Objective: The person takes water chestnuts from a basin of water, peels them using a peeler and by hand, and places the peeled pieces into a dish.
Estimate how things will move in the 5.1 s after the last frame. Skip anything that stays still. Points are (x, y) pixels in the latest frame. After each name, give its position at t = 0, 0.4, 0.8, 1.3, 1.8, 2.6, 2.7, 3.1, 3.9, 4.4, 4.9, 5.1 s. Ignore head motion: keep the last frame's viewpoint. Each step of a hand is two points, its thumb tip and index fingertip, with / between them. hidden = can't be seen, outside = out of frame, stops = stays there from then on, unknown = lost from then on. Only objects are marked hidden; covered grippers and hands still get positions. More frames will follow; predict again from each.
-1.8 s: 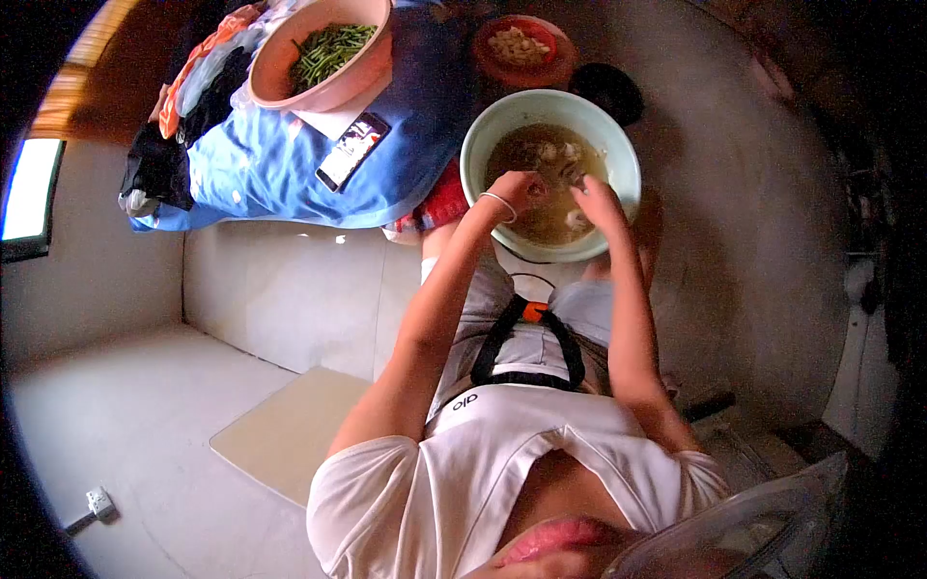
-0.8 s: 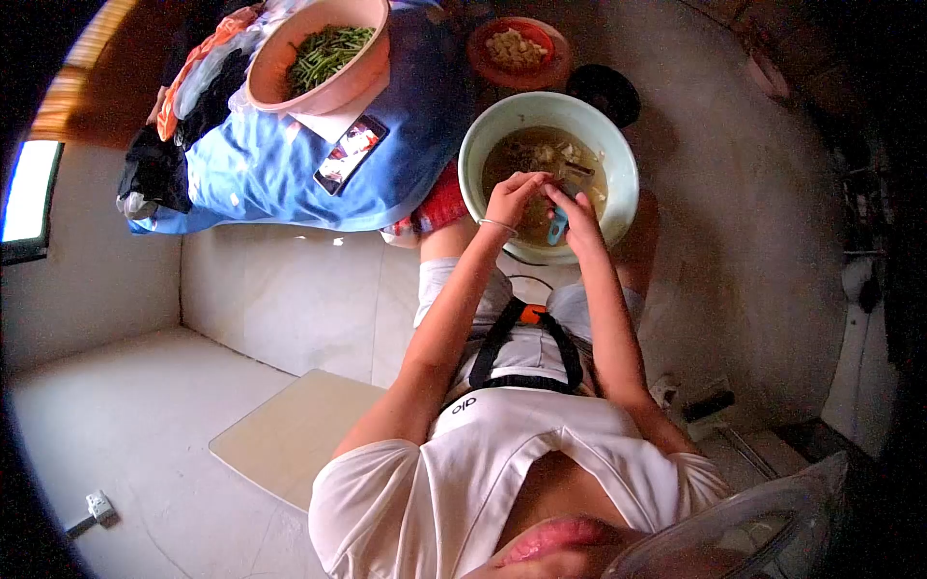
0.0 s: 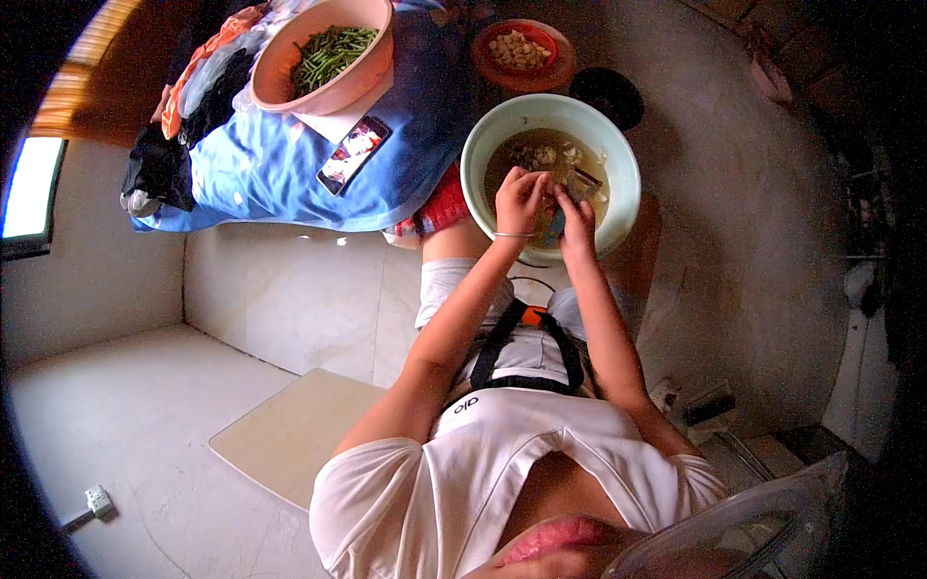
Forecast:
blue-handled metal peeler: (572, 198) (577, 199) (598, 197) (598, 201) (582, 198) (589, 197) (590, 197) (583, 217) (586, 200) (572, 205) (577, 211) (579, 213)
small pale water chestnut: hidden hidden (580, 176) (578, 181) (561, 186) hidden hidden hidden (545, 165) (551, 169) (558, 165) (566, 167)
left hand: (544, 177)/(542, 172) (551, 177)/(549, 175) (538, 173)/(534, 178) (529, 205)/(528, 198) (552, 176)/(554, 178) (537, 176)/(539, 177) (540, 178)/(541, 177) (543, 173)/(542, 171) (530, 150)/(544, 153) (544, 158)/(553, 161) (550, 158)/(562, 159) (556, 159)/(568, 160)
right hand: (559, 188)/(557, 180) (565, 185)/(563, 179) (586, 177)/(579, 173) (589, 180)/(582, 177) (566, 184)/(563, 189) (565, 187)/(575, 188) (570, 188)/(577, 195) (574, 185)/(578, 196) (595, 190)/(562, 195) (577, 182)/(555, 191) (578, 187)/(563, 214) (581, 189)/(568, 215)

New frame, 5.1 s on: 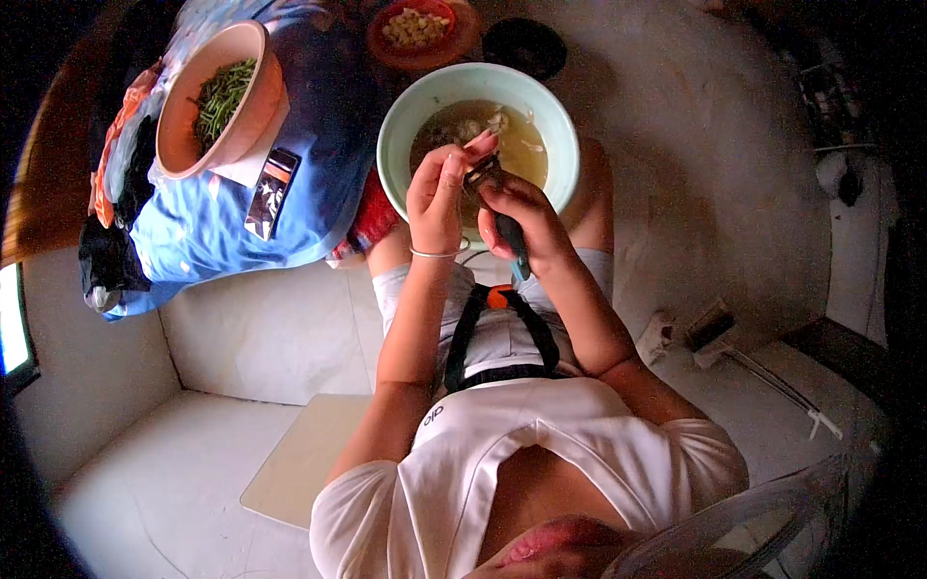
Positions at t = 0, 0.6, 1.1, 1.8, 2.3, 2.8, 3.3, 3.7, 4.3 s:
blue-handled metal peeler: (497, 207) (499, 205) (496, 214) (495, 213) (504, 208) (492, 219) (503, 211) (505, 209) (522, 168)
small pale water chestnut: (469, 159) (474, 166) (470, 170) (467, 174) (461, 173) (444, 191) (458, 178) (447, 157) (449, 164)
left hand: (455, 155)/(471, 150) (456, 153)/(475, 151) (451, 159)/(470, 155) (445, 160)/(467, 157) (456, 170)/(465, 163) (452, 197)/(457, 187) (442, 164)/(458, 159) (429, 156)/(445, 145) (432, 156)/(445, 148)
right hand: (493, 181)/(486, 212) (495, 185)/(487, 199) (497, 191)/(483, 217) (489, 198)/(478, 214) (492, 190)/(477, 189) (482, 209)/(471, 209) (491, 197)/(480, 199) (492, 197)/(480, 199) (477, 176)/(483, 152)

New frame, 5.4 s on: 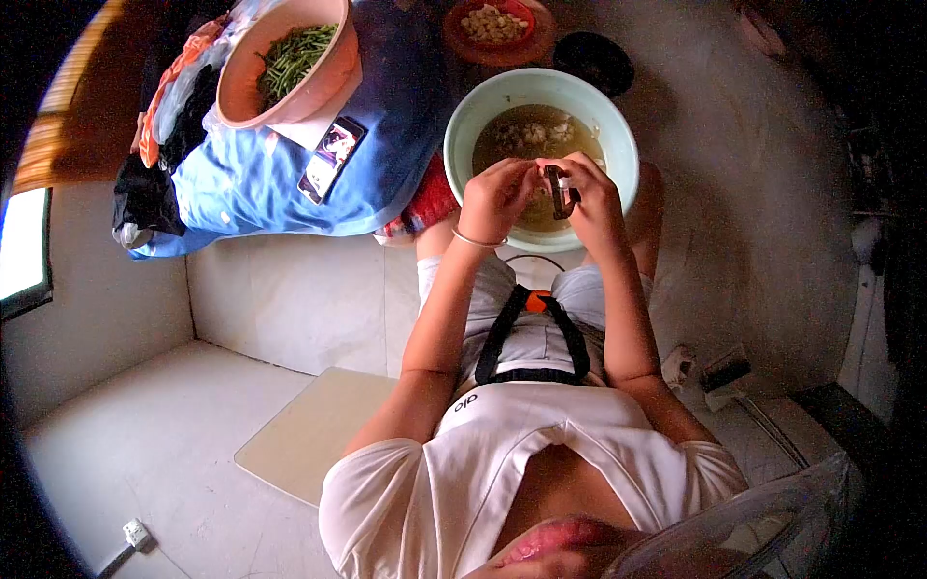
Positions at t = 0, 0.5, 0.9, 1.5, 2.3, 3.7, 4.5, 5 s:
blue-handled metal peeler: (559, 193) (562, 193) (600, 179) (589, 183) (579, 183) (585, 185) (586, 183) (593, 181)
small pale water chestnut: (539, 169) (542, 171) (556, 168) (556, 169) hidden (549, 171) (552, 165) (559, 166)
right hand: (559, 181)/(546, 157) (558, 181)/(549, 157) (571, 168)/(559, 157) (558, 169)/(553, 160) (553, 184)/(548, 166) (555, 172)/(550, 161) (559, 169)/(556, 160) (572, 162)/(568, 151)

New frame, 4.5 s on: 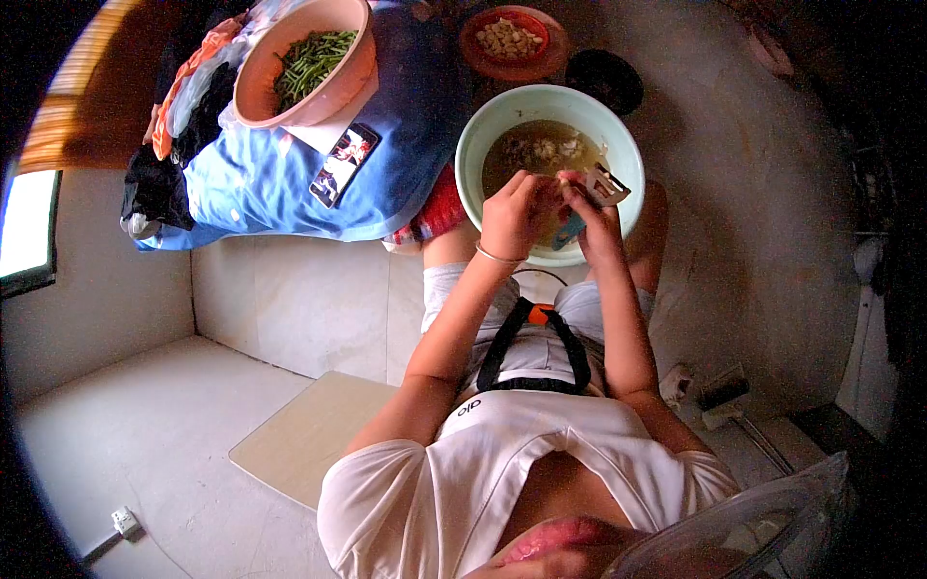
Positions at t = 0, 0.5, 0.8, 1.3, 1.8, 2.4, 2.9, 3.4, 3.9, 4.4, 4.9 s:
small pale water chestnut: (561, 181) (567, 182) (562, 185) (556, 191) (553, 197) (556, 198) (559, 197) (560, 191) (547, 190) (515, 195) (500, 200)
left hand: (553, 192)/(548, 181) (548, 193)/(542, 176) (541, 189)/(538, 170) (535, 172)/(541, 162) (521, 165)/(531, 156) (512, 162)/(515, 154) (544, 209)/(544, 192) (543, 188)/(545, 184) (535, 186)/(541, 177) (502, 185)/(520, 174) (488, 191)/(521, 177)

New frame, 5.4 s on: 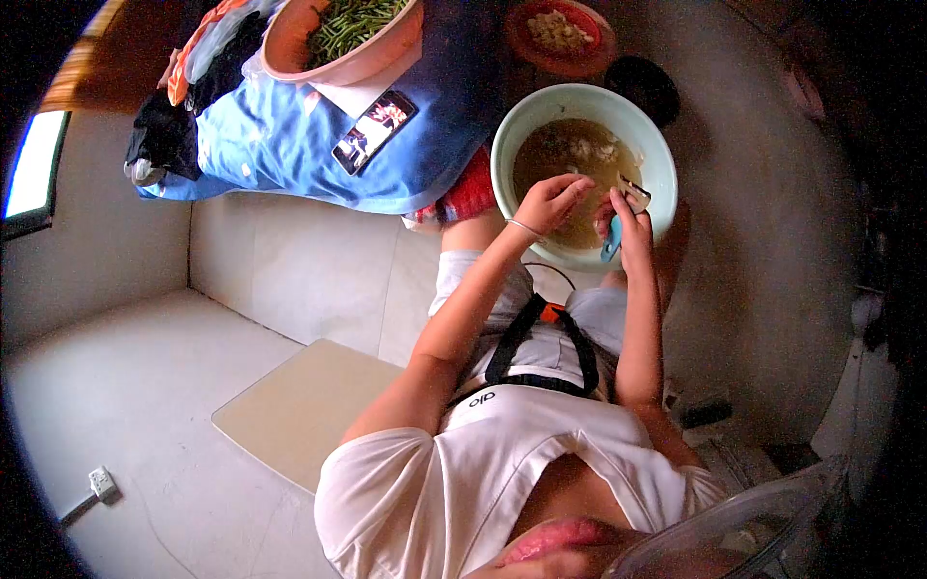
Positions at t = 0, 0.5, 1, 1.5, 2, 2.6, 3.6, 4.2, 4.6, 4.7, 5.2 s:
blue-handled metal peeler: (624, 213) (629, 207) (621, 200) (633, 199) (621, 220) (620, 224) (620, 222) (624, 220) (639, 226) (644, 226) (648, 219)
small pale water chestnut: hidden hidden hidden hidden hidden hidden (600, 206) (600, 199) (614, 204) (618, 208) (621, 200)
left hand: (584, 184)/(588, 186) (576, 151)/(579, 150) (552, 19)/(554, 22) (581, 70)/(584, 65) (554, 199)/(555, 188) (558, 189)/(559, 178) (601, 208)/(588, 204) (602, 192)/(599, 194) (604, 186)/(610, 204) (606, 182)/(616, 197) (608, 188)/(607, 184)
right hand: (616, 187)/(608, 196) (620, 185)/(609, 193) (611, 180)/(601, 192) (628, 179)/(614, 186) (615, 194)/(603, 201) (614, 198)/(603, 203) (610, 199)/(608, 200) (605, 206)/(608, 198) (615, 212)/(616, 196) (624, 211)/(622, 199) (637, 198)/(629, 198)

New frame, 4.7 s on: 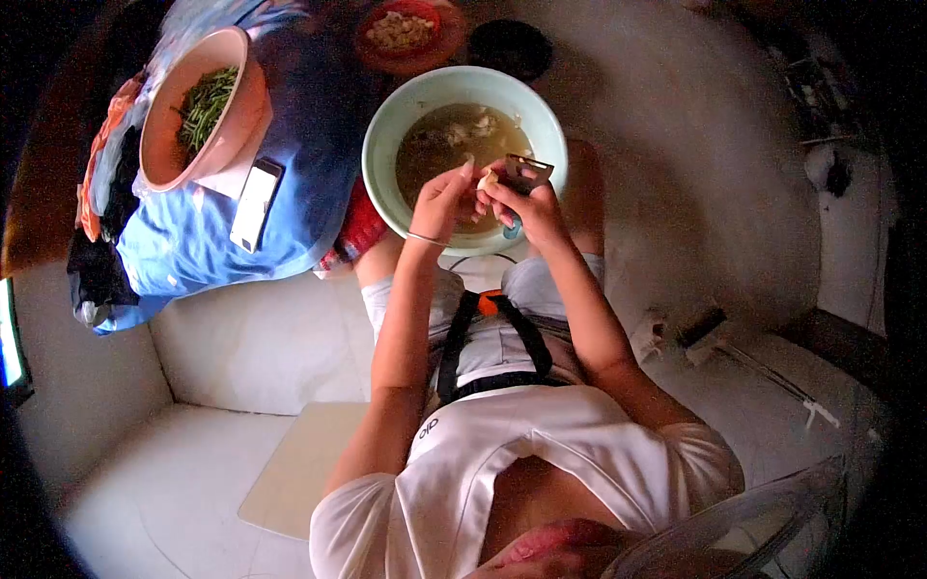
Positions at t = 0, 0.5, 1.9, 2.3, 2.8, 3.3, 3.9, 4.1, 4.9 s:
blue-handled metal peeler: (521, 187) (526, 177) (520, 178) (490, 166) (512, 148) (493, 175) (492, 188) (492, 208) (490, 220)
small pale water chestnut: (487, 181) (490, 171) (458, 177) (412, 165) (403, 164) (413, 166) (434, 173) (437, 176) (446, 199)
left hand: (464, 162)/(482, 170) (471, 165)/(473, 161) (456, 171)/(462, 164) (407, 163)/(414, 156) (393, 160)/(404, 155) (397, 165)/(410, 155) (418, 170)/(429, 159) (423, 172)/(434, 162) (445, 196)/(448, 188)
right hand: (492, 182)/(489, 170) (504, 162)/(498, 165) (492, 164)/(494, 165) (480, 159)/(490, 162) (490, 145)/(493, 145) (479, 165)/(479, 168) (476, 180)/(475, 192) (484, 185)/(477, 212) (477, 204)/(487, 235)

